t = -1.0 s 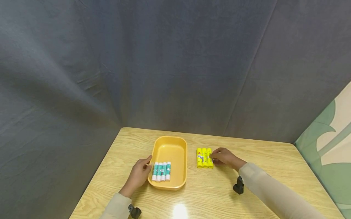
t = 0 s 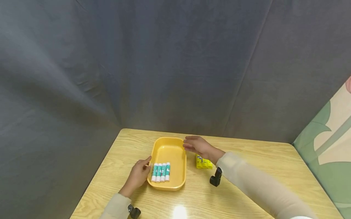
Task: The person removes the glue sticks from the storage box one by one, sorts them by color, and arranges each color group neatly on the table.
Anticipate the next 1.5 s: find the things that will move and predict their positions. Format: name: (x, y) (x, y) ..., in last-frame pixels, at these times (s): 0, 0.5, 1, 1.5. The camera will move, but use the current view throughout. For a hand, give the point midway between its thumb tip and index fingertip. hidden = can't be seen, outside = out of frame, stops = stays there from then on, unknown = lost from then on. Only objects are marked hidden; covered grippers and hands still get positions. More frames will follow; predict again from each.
right hand: (189, 140) (171, 157) (172, 160) (175, 162)

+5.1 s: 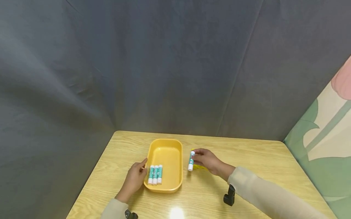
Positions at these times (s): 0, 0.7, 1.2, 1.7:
teal and white glue stick: (191, 161) (194, 181) stops
right hand: (196, 154) (197, 174) (197, 176) (196, 177)

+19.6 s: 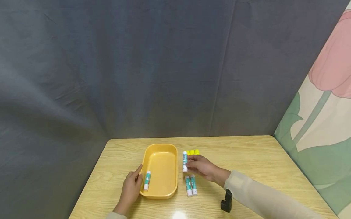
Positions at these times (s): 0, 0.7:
teal and white glue stick: (185, 162) (196, 171)
right hand: (191, 161) (201, 169)

